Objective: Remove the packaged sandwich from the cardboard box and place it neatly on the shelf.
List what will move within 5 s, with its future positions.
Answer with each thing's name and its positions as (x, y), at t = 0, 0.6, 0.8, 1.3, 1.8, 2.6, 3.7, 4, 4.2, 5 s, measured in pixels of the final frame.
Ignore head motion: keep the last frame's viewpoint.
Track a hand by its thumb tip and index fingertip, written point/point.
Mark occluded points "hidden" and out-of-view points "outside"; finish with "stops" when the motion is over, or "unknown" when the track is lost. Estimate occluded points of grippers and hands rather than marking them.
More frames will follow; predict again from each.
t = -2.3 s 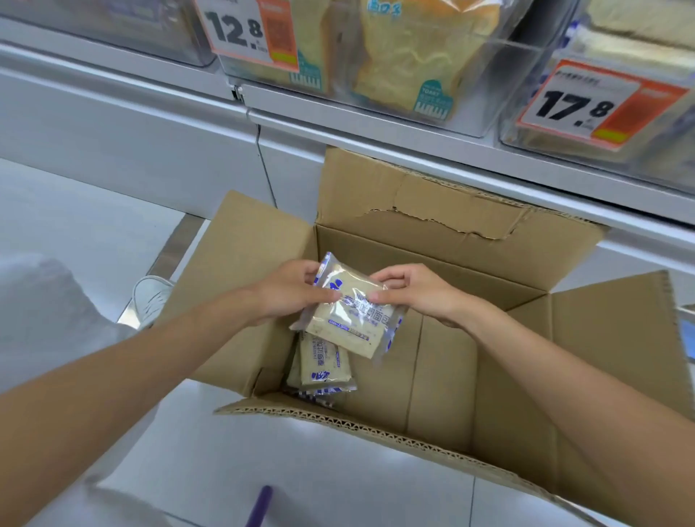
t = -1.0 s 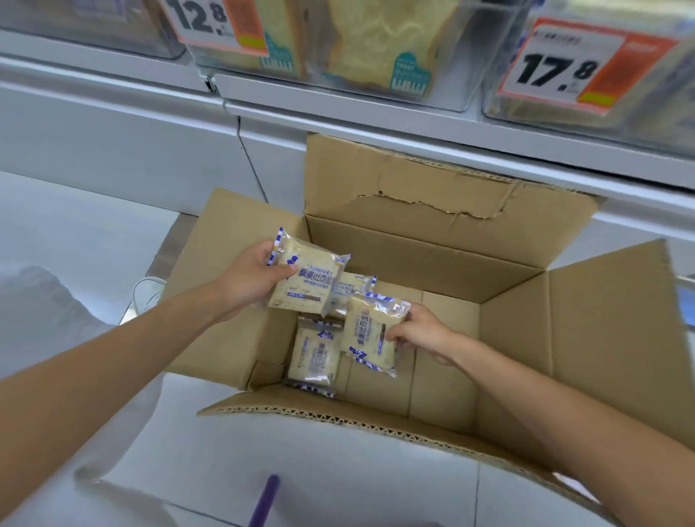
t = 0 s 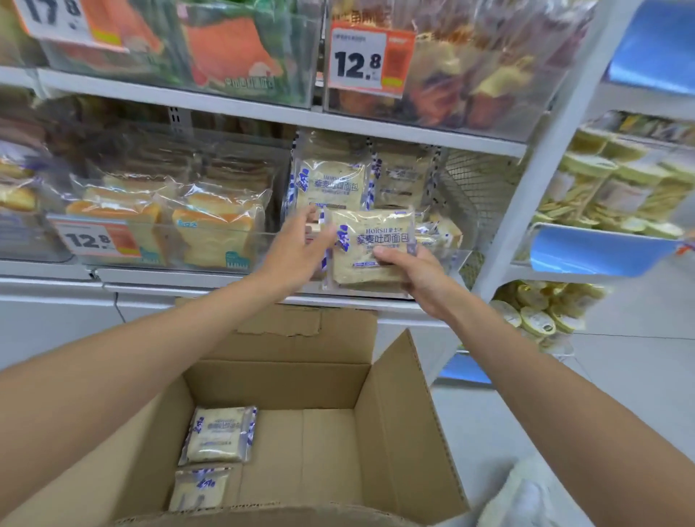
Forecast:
packaged sandwich with blue print: (371, 249) (409, 186) (406, 190) (403, 192) (404, 191) (401, 195) hidden hidden hidden hidden
packaged sandwich with blue print: (219, 435) (219, 435) (219, 435) (219, 435) (219, 435) (219, 435) (219, 432) (219, 434) (215, 410) (155, 424)
packaged sandwich with blue print: (201, 489) (201, 489) (201, 489) (201, 489) (201, 489) (201, 489) (201, 489) (201, 489) (201, 489) (193, 515)
left hand: (336, 227)/(327, 207) (345, 217)/(352, 188) (343, 219)/(352, 188) (345, 218)/(353, 186) (345, 218)/(354, 185) (344, 230)/(349, 198) (165, 401)/(169, 399) (163, 399)/(168, 396) (169, 380)/(159, 372) (143, 421)/(138, 408)
right hand: (366, 251)/(376, 246) (414, 187)/(457, 174) (406, 193)/(445, 159) (395, 210)/(426, 170) (395, 207)/(425, 167) (394, 205)/(413, 171) (229, 432)/(248, 419) (226, 435)/(230, 430) (229, 401)/(223, 397) (209, 512)/(211, 499)

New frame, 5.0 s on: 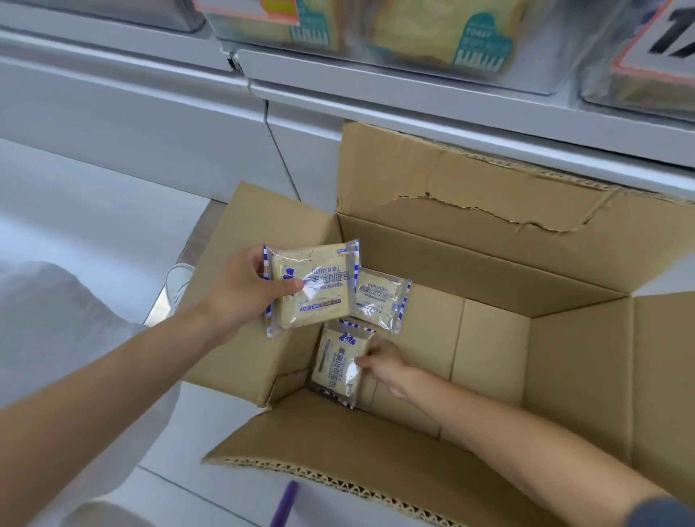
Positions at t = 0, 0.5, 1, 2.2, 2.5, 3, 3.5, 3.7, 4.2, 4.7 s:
packaged sandwich with blue print: (313, 286) (385, 264) hidden hidden hidden hidden hidden hidden hidden hidden
packaged sandwich with blue print: (341, 362) (472, 299) outside hidden hidden hidden hidden hidden hidden hidden
left hand: (301, 284)/(296, 266) (368, 232)/(362, 220) (673, 164)/(594, 111) unknown
right hand: (355, 366)/(357, 354) (480, 272)/(457, 253) outside unknown

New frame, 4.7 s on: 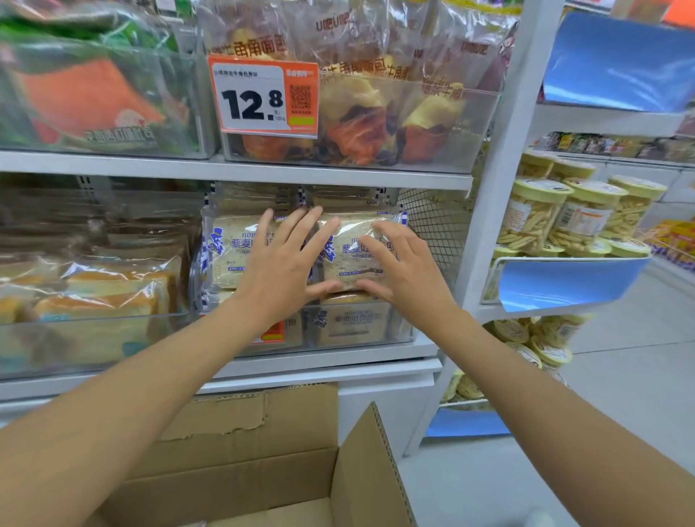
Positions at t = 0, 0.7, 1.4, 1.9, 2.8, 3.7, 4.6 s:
packaged sandwich with blue print: outside outside outside outside outside outside (200, 342)
packaged sandwich with blue print: hidden hidden hidden outside outside outside (218, 398)
left hand: (342, 280)/(330, 220) (303, 313)/(286, 306) (190, 507)/(180, 489) outside outside outside (179, 381)/(166, 364)
right hand: (357, 280)/(365, 236) (334, 333)/(339, 308) (242, 504)/(241, 476) outside outside outside (225, 407)/(255, 351)

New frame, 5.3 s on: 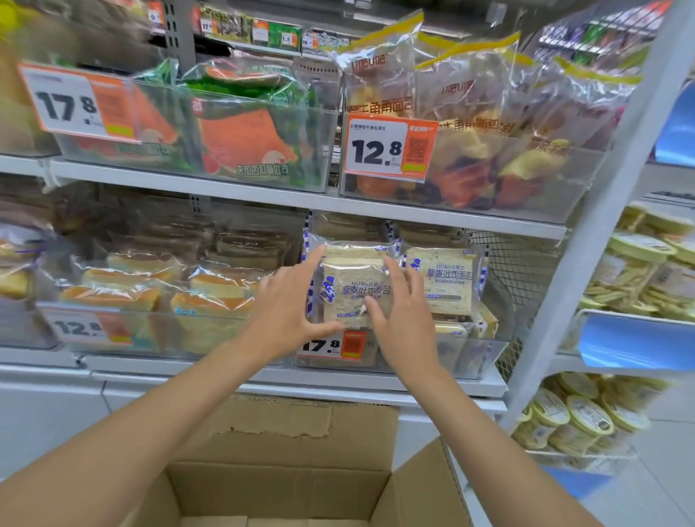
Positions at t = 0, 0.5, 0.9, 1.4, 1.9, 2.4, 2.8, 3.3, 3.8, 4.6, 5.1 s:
packaged sandwich with blue print: (350, 250) (352, 247) (360, 275) (352, 277) stops
packaged sandwich with blue print: (354, 291) (356, 288) (448, 288) (438, 290) (444, 281) (438, 279) (435, 283) (436, 285) stops
left hand: (351, 326)/(324, 244) (344, 331)/(318, 233) (361, 299)/(353, 248) (359, 300)/(351, 255) (358, 298)/(354, 251) (357, 299)/(356, 251) (356, 300)/(356, 251) (359, 301)/(367, 254) (359, 298)/(370, 255) (352, 305)/(361, 260) (350, 313)/(354, 270)
right hand: (367, 296)/(387, 257) (367, 292)/(384, 256) (464, 293)/(492, 260) (447, 295)/(471, 266) (455, 288)/(509, 230) (411, 298)/(434, 232) (411, 297)/(415, 239) (420, 300)/(428, 253) (432, 299)/(434, 255) (416, 312)/(415, 270) (418, 315)/(416, 272)

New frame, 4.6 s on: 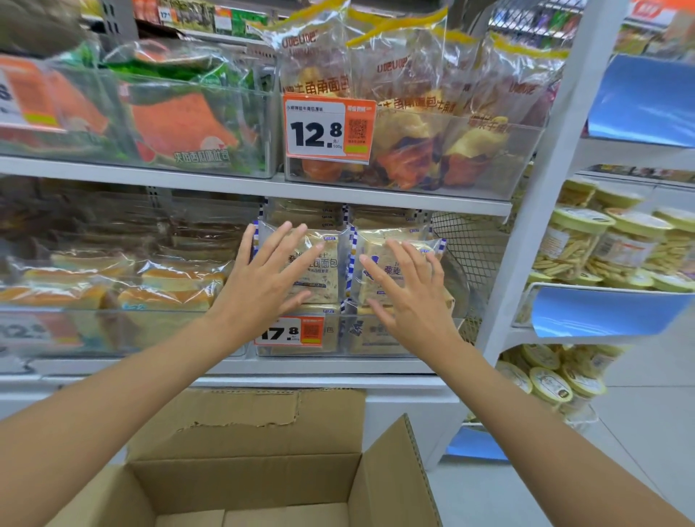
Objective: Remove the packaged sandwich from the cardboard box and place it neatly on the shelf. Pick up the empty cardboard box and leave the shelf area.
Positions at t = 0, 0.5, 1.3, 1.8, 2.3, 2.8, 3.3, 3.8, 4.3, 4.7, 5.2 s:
left hand: (307, 291)/(314, 245) (303, 300)/(306, 256) outside/(85, 516) outside outside outside outside outside outside unknown
right hand: (373, 294)/(367, 253) (373, 297)/(368, 255) outside outside/(390, 486) outside/(373, 498) outside/(357, 508) outside outside unknown

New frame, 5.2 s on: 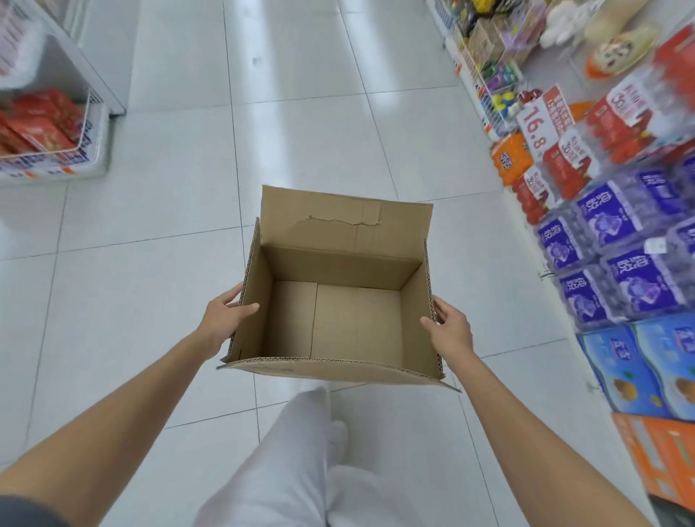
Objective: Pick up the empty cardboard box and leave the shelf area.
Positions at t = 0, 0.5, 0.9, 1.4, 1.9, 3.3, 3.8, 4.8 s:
left hand: (258, 309)/(246, 285) (339, 137)/(327, 128) (367, 33)/(358, 32) outside outside outside outside outside
right hand: (422, 322)/(430, 298) (461, 146)/(468, 135) (467, 50)/(472, 45) outside outside outside outside outside

